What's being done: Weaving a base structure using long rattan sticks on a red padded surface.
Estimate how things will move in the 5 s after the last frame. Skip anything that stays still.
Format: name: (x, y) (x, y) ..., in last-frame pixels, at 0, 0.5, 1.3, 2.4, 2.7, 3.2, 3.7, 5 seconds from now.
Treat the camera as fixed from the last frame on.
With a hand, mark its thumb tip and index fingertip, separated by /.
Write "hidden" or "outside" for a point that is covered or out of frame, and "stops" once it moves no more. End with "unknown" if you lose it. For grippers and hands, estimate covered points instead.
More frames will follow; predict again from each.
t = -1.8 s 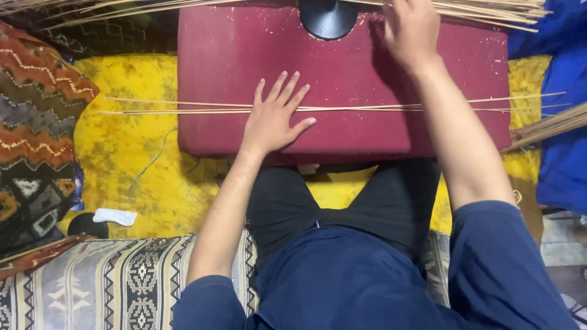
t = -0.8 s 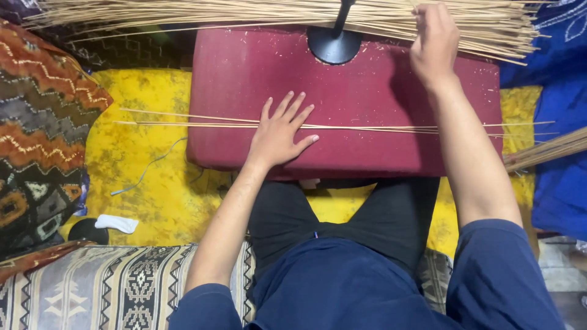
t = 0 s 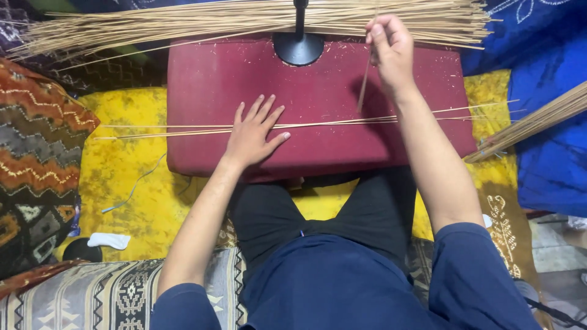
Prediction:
single long rattan stick: (371, 50) (374, 53) (364, 91) (328, 104) (322, 116) (322, 115) (309, 111) (313, 112)
small bunch of crossed rattan sticks: (307, 125) (307, 125) (307, 125) (307, 125) (307, 125) (313, 117) (298, 114) (303, 117)
left hand: (287, 135)/(281, 106) (293, 127)/(288, 105) (246, 154)/(243, 163) (137, 130)/(137, 132) (211, 118)/(215, 118) (283, 116)/(283, 118) (276, 113)/(279, 109) (269, 116)/(279, 110)
right hand: (374, 26)/(368, 27) (390, 29)/(383, 31) (373, 85)/(371, 83) (442, 101)/(443, 97) (436, 98)/(434, 98) (389, 107)/(391, 109) (431, 104)/(430, 105) (405, 102)/(422, 87)

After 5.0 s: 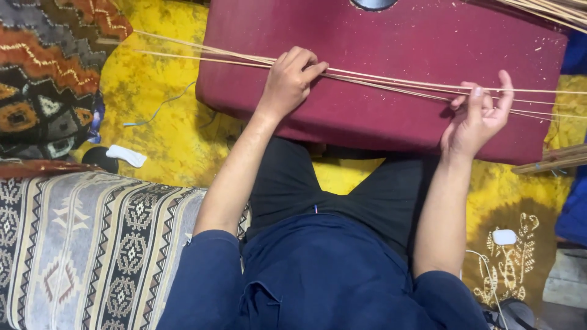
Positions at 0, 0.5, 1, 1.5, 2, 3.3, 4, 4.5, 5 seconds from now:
single long rattan stick: (362, 75) (370, 81) (360, 79) (334, 78) (324, 80) (330, 86) (324, 86) (323, 82) (341, 81)
left hand: (311, 68)/(325, 63) (312, 73)/(324, 67) (313, 73)/(326, 68) (319, 77)/(325, 76) (328, 78)/(315, 80) (311, 89)/(314, 85) (333, 84)/(315, 87) (336, 82)/(322, 74) (319, 73)/(327, 71)
right hand: (479, 87)/(508, 72) (460, 95)/(462, 91) (447, 97)/(444, 100) (418, 104)/(425, 96) (417, 104)/(421, 105) (418, 108)/(419, 101) (411, 109)/(412, 105) (407, 111)/(410, 115) (407, 112)/(409, 113)

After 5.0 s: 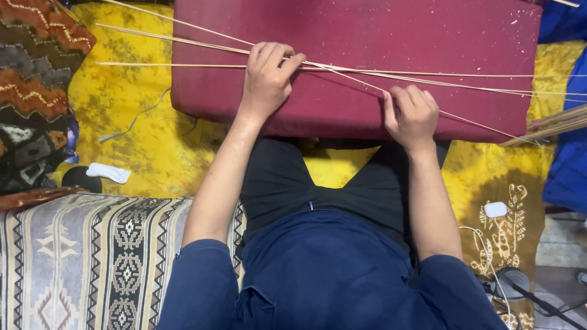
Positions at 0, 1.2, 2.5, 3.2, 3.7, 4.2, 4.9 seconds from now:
single long rattan stick: (316, 65) (319, 76) (329, 78) (301, 73) (292, 75) (301, 85) (309, 81)
left hand: (292, 59)/(301, 56) (309, 70)/(300, 68) (310, 76)/(306, 58) (310, 70)/(292, 76) (362, 90)/(346, 87) (346, 91)/(334, 91) (365, 93)/(363, 88)

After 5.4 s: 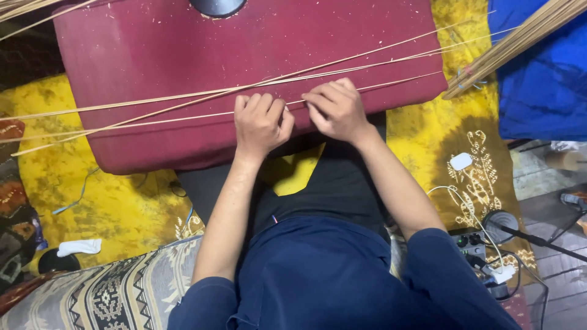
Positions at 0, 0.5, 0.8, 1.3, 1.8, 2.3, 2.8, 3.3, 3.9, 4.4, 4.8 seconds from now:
single long rattan stick: (225, 114) (226, 115) (225, 121) (226, 112) (216, 101) (169, 100) (182, 98) (175, 97) (173, 111) (187, 133) (202, 115)
left hand: (284, 106)/(281, 106) (286, 109)/(281, 113) (293, 109)/(288, 113) (334, 99)/(328, 95) (320, 102)/(311, 96) (247, 90)/(243, 89) (244, 85)/(236, 86) (257, 89)/(250, 87) (331, 96)/(321, 97) (331, 99)/(322, 99) (324, 96)/(319, 94)
right hand: (308, 100)/(306, 100) (365, 89)/(364, 89) (360, 96)/(360, 95) (356, 98)/(358, 97) (356, 96)/(355, 95) (361, 88)/(358, 89) (363, 84)/(357, 82) (346, 94)/(347, 94) (358, 92)/(354, 89) (362, 90)/(358, 90) (379, 82)/(373, 78)

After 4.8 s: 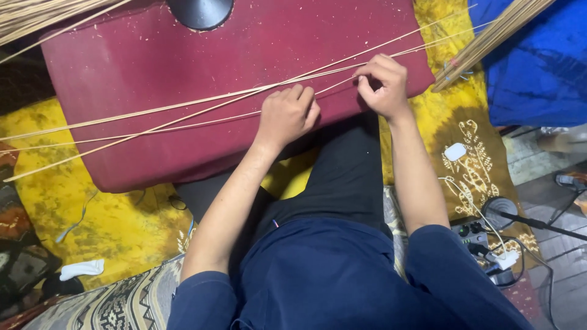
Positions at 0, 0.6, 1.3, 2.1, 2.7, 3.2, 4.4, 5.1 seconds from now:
single long rattan stick: (193, 126) (193, 125) (194, 137) (217, 125) (217, 125) (220, 126) (245, 125) (252, 122)
left hand: (309, 97)/(304, 96) (314, 103)/(307, 99) (332, 110)/(326, 103) (326, 93)/(326, 90) (328, 95)/(327, 94) (333, 96)/(331, 93) (326, 92)/(326, 90) (326, 93)/(327, 90)
right hand: (362, 79)/(356, 76) (364, 96)/(353, 95) (349, 98)/(349, 99) (378, 71)/(373, 69) (363, 84)/(363, 79) (364, 74)/(363, 75) (364, 77)/(362, 73) (383, 59)/(380, 59)

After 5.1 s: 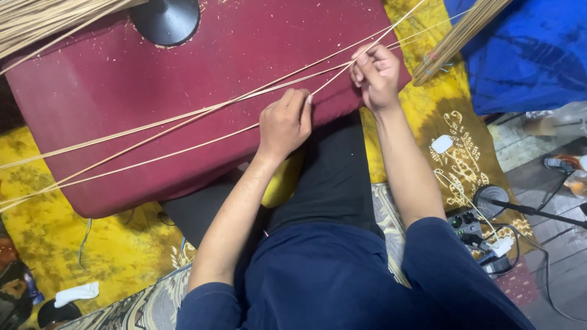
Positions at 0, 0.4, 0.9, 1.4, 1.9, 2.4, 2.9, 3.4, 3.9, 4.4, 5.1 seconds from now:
single long rattan stick: (234, 134) (238, 132) (237, 133) (240, 131) (258, 112) (271, 116) (296, 131) (281, 154) (271, 179) (263, 195) (253, 195)
left hand: (304, 98)/(305, 95) (303, 98)/(304, 97) (300, 99)/(301, 98) (299, 97)/(299, 96) (273, 105)/(275, 101) (263, 118)/(266, 116) (284, 136)/(276, 138) (285, 154)/(280, 154) (270, 178)/(272, 177) (263, 193)/(264, 194) (262, 191)/(262, 191)
right hand: (358, 57)/(355, 57) (359, 57)/(356, 58) (345, 65)/(343, 64) (349, 62)/(347, 64) (359, 58)/(357, 60) (363, 58)/(363, 65) (355, 100)/(352, 106) (293, 151)/(293, 135) (293, 166)/(290, 165) (294, 176)/(298, 180) (293, 173)/(293, 178)

